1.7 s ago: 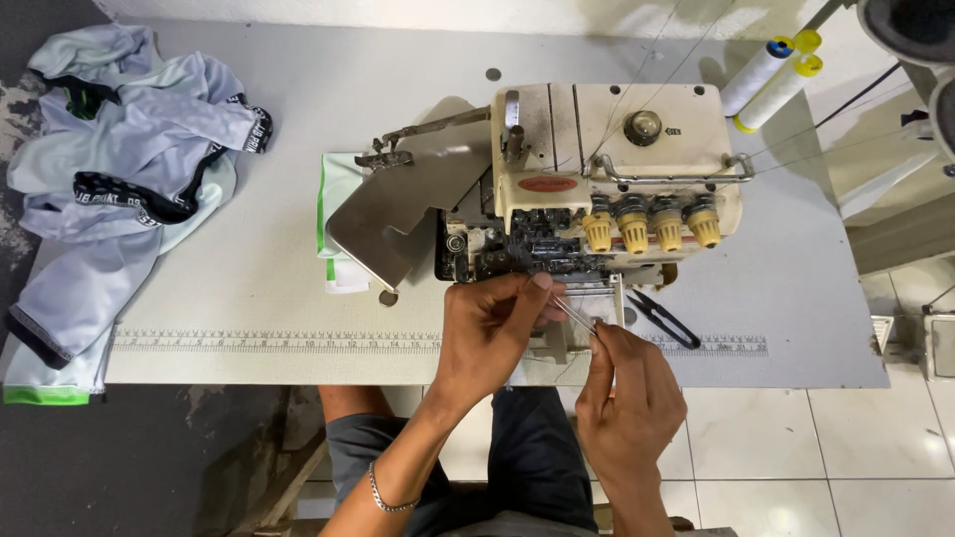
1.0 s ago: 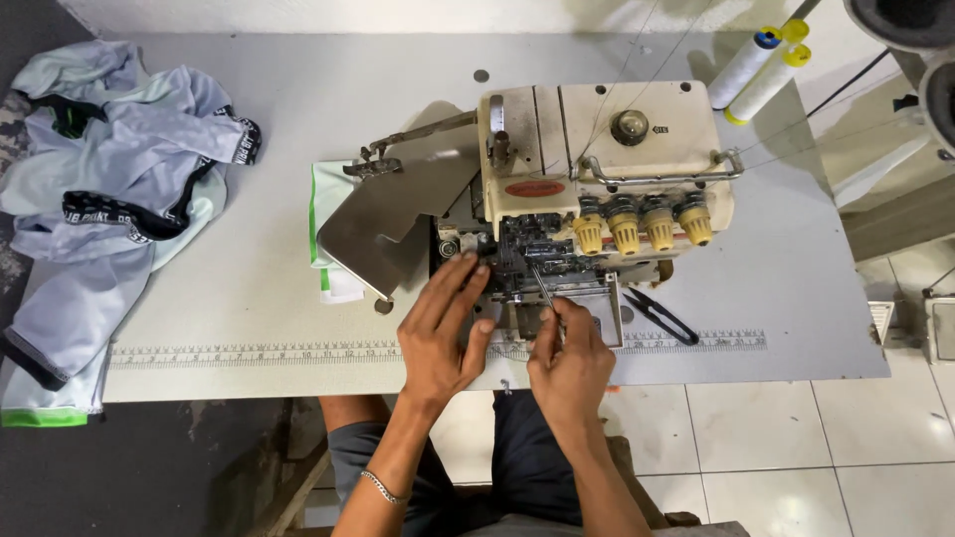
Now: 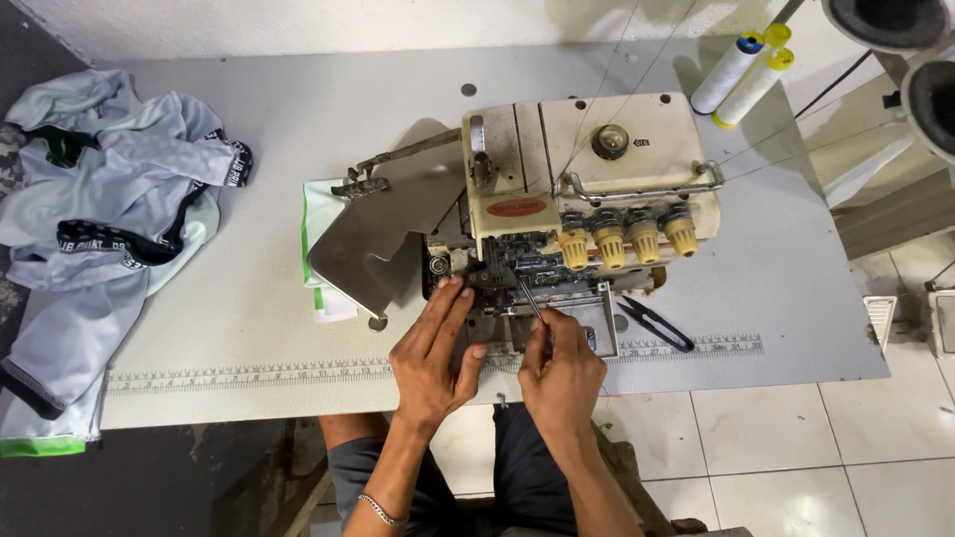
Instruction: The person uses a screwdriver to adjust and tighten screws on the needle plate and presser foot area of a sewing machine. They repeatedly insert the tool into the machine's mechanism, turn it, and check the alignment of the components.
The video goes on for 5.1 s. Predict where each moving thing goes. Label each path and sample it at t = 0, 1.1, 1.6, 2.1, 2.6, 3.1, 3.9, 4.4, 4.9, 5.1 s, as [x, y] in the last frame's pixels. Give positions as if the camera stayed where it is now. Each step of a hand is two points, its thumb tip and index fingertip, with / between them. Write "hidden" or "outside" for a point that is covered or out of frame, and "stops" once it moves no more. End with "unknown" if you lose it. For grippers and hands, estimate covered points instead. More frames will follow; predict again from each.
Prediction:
metal tweezers: [534, 306] [531, 301] [533, 300] [530, 295] [542, 295] [550, 295] [541, 295] [530, 276] [529, 269] [531, 264]
left hand: [483, 343]/[475, 292] [483, 344]/[474, 292] [480, 342]/[474, 293] [478, 342]/[473, 292] [481, 347]/[473, 293] [460, 349]/[461, 295] [464, 348]/[463, 294] [447, 254]/[454, 251] [463, 251]/[453, 267] [466, 253]/[452, 266]
right hand: [540, 324]/[540, 318] [536, 315]/[538, 309] [535, 316]/[540, 308] [535, 310]/[532, 305] [551, 311]/[543, 306] [555, 307]/[555, 299] [550, 314]/[545, 309] [536, 280]/[530, 275] [541, 270]/[532, 272] [539, 268]/[532, 269]

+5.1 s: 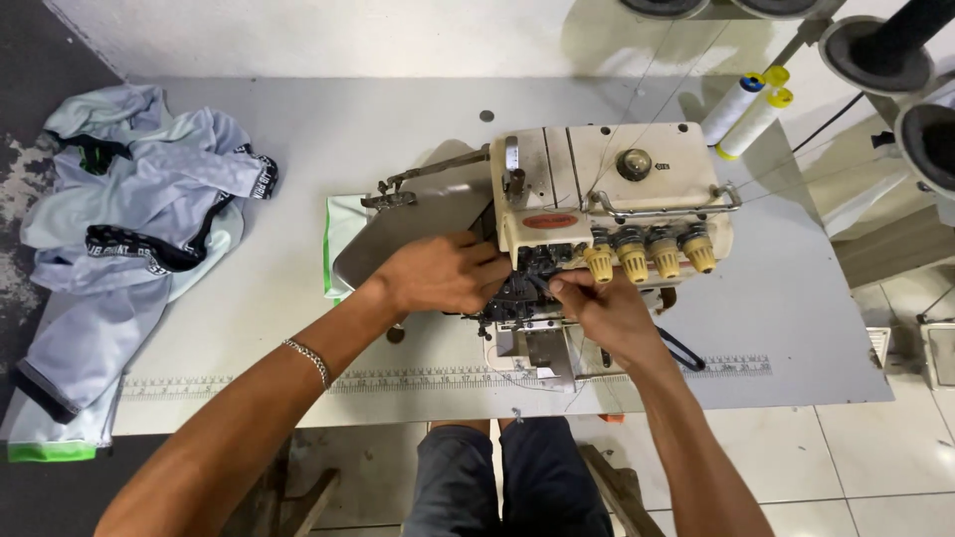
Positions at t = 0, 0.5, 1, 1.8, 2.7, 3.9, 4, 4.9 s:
metal tweezers: [549, 283] [566, 287] [584, 303] [555, 307] [571, 294] [556, 298] [568, 308] [630, 358]
left hand: [488, 271]/[474, 283] [484, 269]/[480, 274] [441, 252]/[438, 253] [372, 230]/[374, 214] [391, 256]/[393, 240] [485, 274]/[465, 285] [485, 273]/[467, 285] [486, 275]/[491, 274]
right hand: [558, 287]/[549, 289] [569, 293]/[558, 293] [608, 314]/[592, 328] [561, 321]/[567, 314] [585, 310]/[580, 305] [570, 302]/[565, 305] [586, 314]/[574, 317] [612, 366]/[610, 349]

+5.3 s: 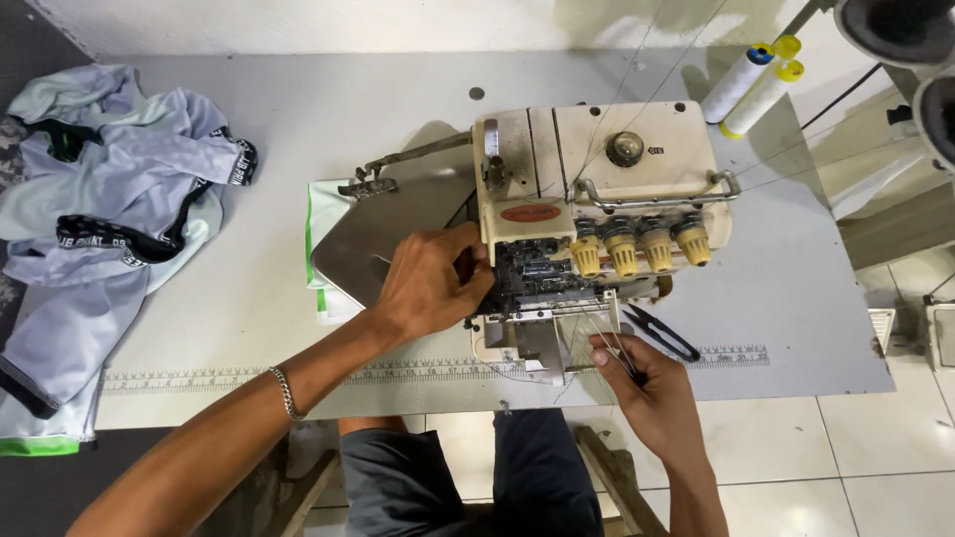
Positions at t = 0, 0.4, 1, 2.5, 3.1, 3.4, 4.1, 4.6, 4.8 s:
metal tweezers: [621, 357] [595, 329] [547, 301] [565, 294] [550, 298] [549, 307] [546, 330] [593, 312] [587, 308]
left hand: [474, 269]/[480, 269] [468, 269]/[478, 260] [478, 259]/[471, 243] [464, 267]/[466, 269] [470, 264]/[478, 260] [469, 265]/[477, 259] [464, 264]/[468, 263] stops
right hand: [597, 355]/[592, 343] [600, 350]/[599, 330] [566, 310]/[553, 302] [601, 303]/[572, 300] [592, 305]/[558, 295] [582, 323]/[554, 303] [564, 340]/[563, 333] [577, 324]/[577, 324] [576, 318]/[574, 315]

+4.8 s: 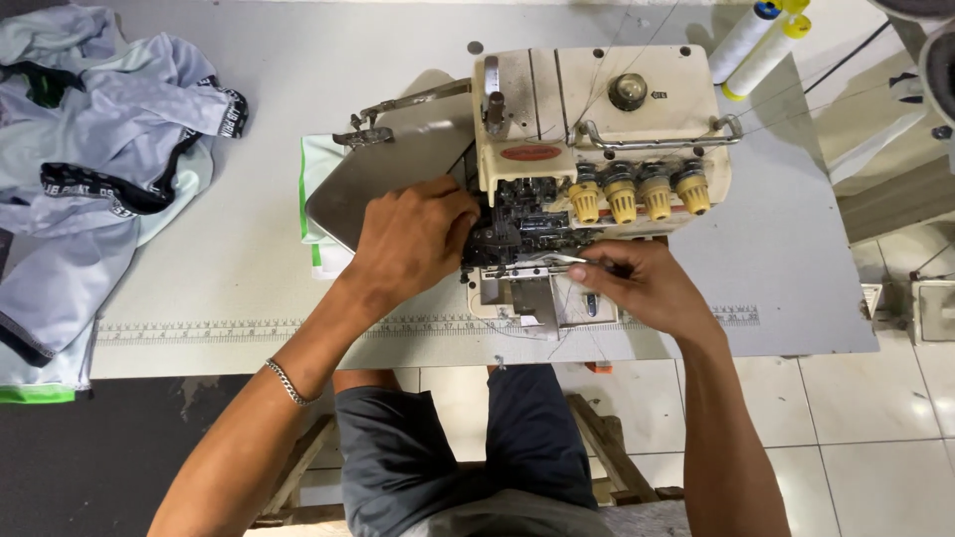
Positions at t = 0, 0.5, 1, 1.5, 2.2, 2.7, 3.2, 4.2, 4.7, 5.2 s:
metal tweezers: [585, 263] [607, 256] [673, 326] [397, 299] [362, 353] [565, 292] [693, 254] [714, 269] stops
left hand: [466, 217]/[469, 217] [409, 186]/[420, 185] [235, 137]/[240, 135] [299, 223]/[337, 194] [336, 248]/[353, 254] [392, 269]/[417, 241] [447, 286]/[469, 237] [464, 286]/[479, 228] [456, 290]/[472, 230] [468, 308]/[493, 235]
right hand: [573, 272]/[572, 270] [598, 275]/[596, 273] [606, 300]/[587, 301] [423, 291]/[389, 276] [382, 334]/[353, 291] [656, 305]/[686, 290] [695, 272]/[703, 255] [497, 273]/[506, 246] [502, 273]/[512, 246] [496, 275]/[483, 265]

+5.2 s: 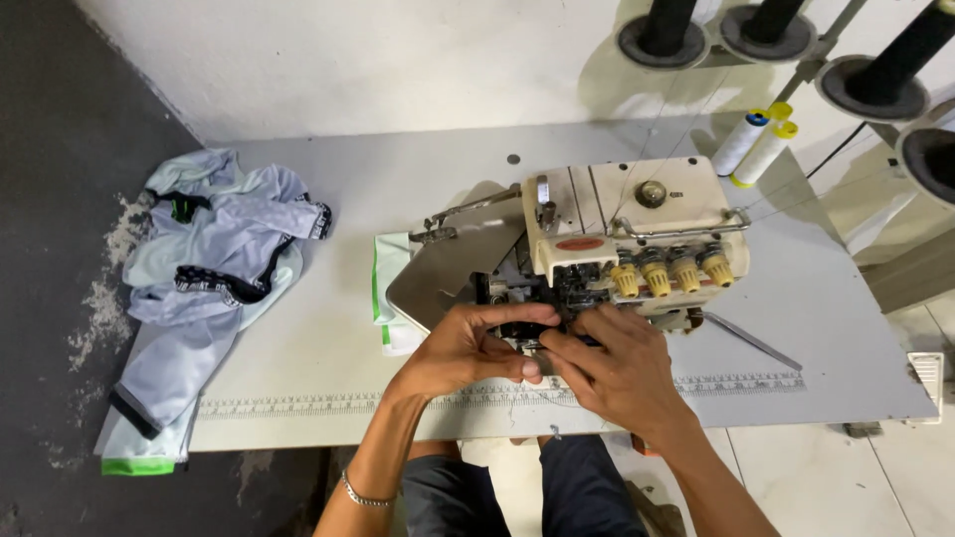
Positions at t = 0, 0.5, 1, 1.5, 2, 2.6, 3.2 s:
black thread snips: hidden [687, 328] [692, 359] stops
left hand: [533, 376]/[549, 313] [513, 344]/[526, 298] [495, 299]/[499, 288] [493, 305]/[497, 300] [511, 299]/[518, 289] [510, 285]/[502, 249] [512, 301]/[514, 267]
right hand: [553, 347]/[541, 339] [711, 340]/[710, 323] [733, 255]/[727, 225] [730, 241]/[716, 237] [723, 248]/[724, 233] [769, 302]/[755, 308] [533, 303]/[532, 298]

